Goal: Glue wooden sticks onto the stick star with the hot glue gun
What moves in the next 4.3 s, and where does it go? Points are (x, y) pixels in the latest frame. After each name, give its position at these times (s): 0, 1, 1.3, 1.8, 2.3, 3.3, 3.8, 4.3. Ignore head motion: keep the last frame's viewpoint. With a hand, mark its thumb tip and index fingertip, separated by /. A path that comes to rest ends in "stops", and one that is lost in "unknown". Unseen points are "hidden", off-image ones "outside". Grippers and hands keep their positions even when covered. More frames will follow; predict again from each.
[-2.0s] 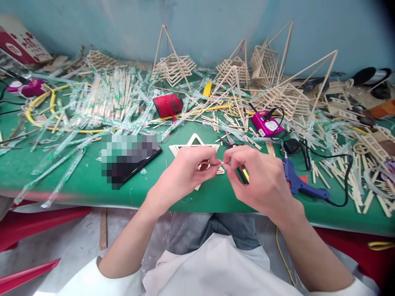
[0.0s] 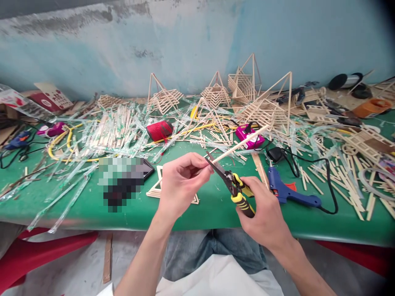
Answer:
wooden stick: (230, 151) (233, 156) (233, 156) (232, 156) (228, 155) (228, 153) (222, 150) (217, 145)
yellow and black shears: (235, 187) (236, 188) (235, 188) (236, 187) (234, 184) (241, 172) (234, 173) (235, 169)
left hand: (214, 168)/(207, 172) (215, 173)/(207, 177) (215, 172)/(207, 177) (217, 172)/(208, 176) (213, 168)/(213, 166) (256, 182)/(251, 175) (208, 156)/(213, 155) (196, 155)/(205, 161)
right hand: (243, 201)/(237, 182) (245, 199)/(240, 180) (244, 200)/(239, 180) (244, 198)/(240, 179) (239, 198)/(233, 185) (236, 193)/(232, 176) (229, 181)/(235, 187) (231, 178)/(237, 186)

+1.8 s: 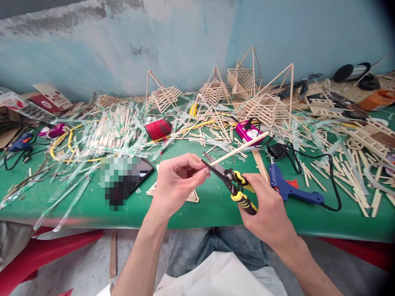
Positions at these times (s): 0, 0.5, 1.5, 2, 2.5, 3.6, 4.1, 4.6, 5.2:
wooden stick: (230, 154) (227, 153) (228, 150) (221, 148) (215, 143) (213, 140) (216, 142) (163, 140) (113, 138)
yellow and black shears: (235, 185) (234, 182) (242, 170) (234, 170) (234, 165) (233, 164) (236, 167) (233, 164) (230, 169)
left hand: (214, 171)/(205, 175) (210, 167)/(210, 164) (256, 179)/(251, 173) (206, 155)/(211, 153) (194, 154)/(204, 159) (197, 151)/(206, 156) (199, 152)/(207, 154) unknown
right hand: (244, 196)/(239, 177) (238, 196)/(232, 183) (235, 191)/(232, 174) (229, 179)/(235, 185) (231, 176)/(237, 184) (230, 174)/(238, 184) (231, 175)/(236, 183) (229, 175)/(236, 185) (226, 173)/(237, 164)

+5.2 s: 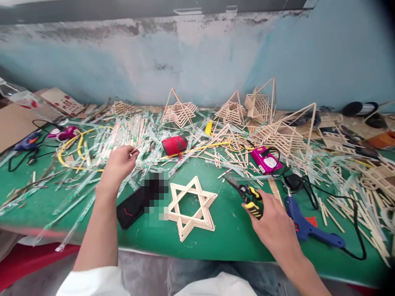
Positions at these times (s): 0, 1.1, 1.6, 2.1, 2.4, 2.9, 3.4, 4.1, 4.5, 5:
wooden stick: (132, 152) hidden hidden hidden (194, 179) (224, 194) (239, 211) (242, 201) (246, 180) (250, 186)
yellow and black shears: (248, 196) (247, 198) (255, 199) (255, 199) (255, 199) (255, 199) (255, 199) (253, 194) (316, 192) (326, 210)
clear and green chopstick wrapper: hidden hidden (223, 144) (275, 164) (250, 204) (232, 213) hidden hidden hidden hidden
wooden stick: hidden hidden hidden hidden hidden (226, 200) (260, 221) (245, 196) (248, 175) (250, 179)
wooden stick: hidden hidden hidden hidden hidden (223, 198) (252, 215) (239, 196) (248, 175) (255, 195)
right hand: (246, 201)/(256, 191) (254, 216)/(252, 206) (206, 163)/(201, 154) (269, 171)/(263, 167) (246, 209)/(238, 220) (236, 222)/(232, 235) (332, 181)/(384, 166) (260, 206)/(263, 190) (301, 202)/(308, 195) (324, 226)/(328, 204)

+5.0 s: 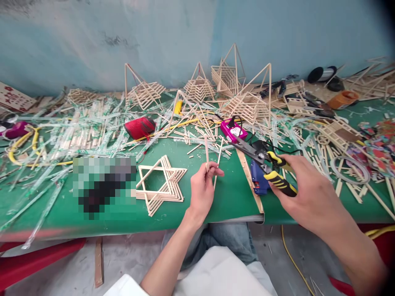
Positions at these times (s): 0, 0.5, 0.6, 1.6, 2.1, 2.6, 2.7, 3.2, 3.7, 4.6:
wooden stick: (207, 155) (200, 169) (210, 175) (191, 178) (190, 160) (209, 164) (206, 165) (205, 163) (205, 165) hidden
yellow and black shears: (265, 160) (277, 157) (281, 150) (268, 137) (244, 159) (234, 160) (237, 162) (240, 181) (242, 185) (235, 180)
wooden stick: (206, 148) (199, 163) (209, 165) (205, 175) (189, 153) (212, 158) (207, 159) (206, 157) (206, 158) (216, 161)
left hand: (215, 166)/(218, 168) (201, 161)/(198, 162) (212, 164)/(208, 165) (224, 172)/(221, 178) (201, 161)/(207, 167) (209, 171)/(215, 176) (207, 172)/(214, 175) (207, 173)/(213, 169) (205, 174)/(213, 170) (208, 176)/(216, 176)
right hand: (270, 178)/(274, 158) (256, 178)/(254, 168) (253, 179)/(248, 162) (242, 164)/(231, 151) (228, 171)/(231, 171) (223, 172)/(227, 178) (228, 175)/(231, 179) (255, 192)/(250, 172) (258, 194)/(250, 173) (252, 188)/(245, 171)

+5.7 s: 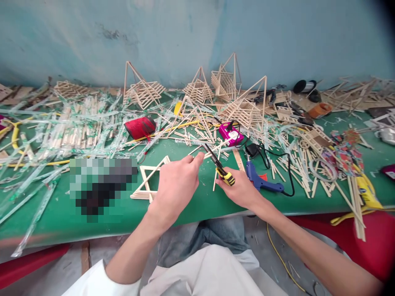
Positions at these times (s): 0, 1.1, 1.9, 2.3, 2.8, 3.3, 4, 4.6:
yellow and black shears: (221, 169) (219, 164) (220, 163) (220, 162) (220, 164) (226, 158) (259, 192) (246, 185)
wooden stick: (207, 155) (212, 149) (215, 146) (208, 148) (199, 149) (191, 151) hidden hidden
wooden stick: (217, 169) (217, 169) (217, 169) (217, 169) (217, 169) (217, 169) (214, 153) (216, 162)
left hand: (191, 167)/(200, 159) (197, 158)/(198, 163) (199, 156)/(200, 159) (199, 155)/(199, 159) (199, 154)/(198, 158) (186, 163)/(193, 165) (216, 166)/(220, 165) (214, 173)/(220, 176)

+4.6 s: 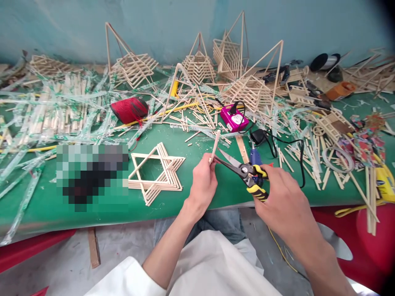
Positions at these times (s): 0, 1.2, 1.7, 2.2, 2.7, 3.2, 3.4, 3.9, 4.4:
yellow and black shears: (249, 174) (245, 172) (223, 166) (220, 164) (232, 154) (239, 149) (242, 150) (234, 165) (235, 190)
wooden stick: (215, 148) (227, 150) (210, 141) (210, 138) (219, 140) (230, 132) (235, 131) (229, 146) (250, 137)
left hand: (213, 161)/(219, 164) (213, 165)/(224, 163) (181, 173)/(197, 153) (178, 170)/(195, 155) (160, 151)/(173, 150) (178, 147)/(183, 138) (197, 146)/(198, 142) (214, 138)/(215, 132) (226, 149)/(229, 155)
right hand: (259, 188)/(257, 167) (262, 183)/(256, 170) (213, 176)/(222, 175) (207, 176)/(215, 172) (221, 165)/(222, 170) (224, 162)/(226, 167) (226, 161)/(228, 165) (215, 186)/(216, 189) (239, 223)/(224, 227)

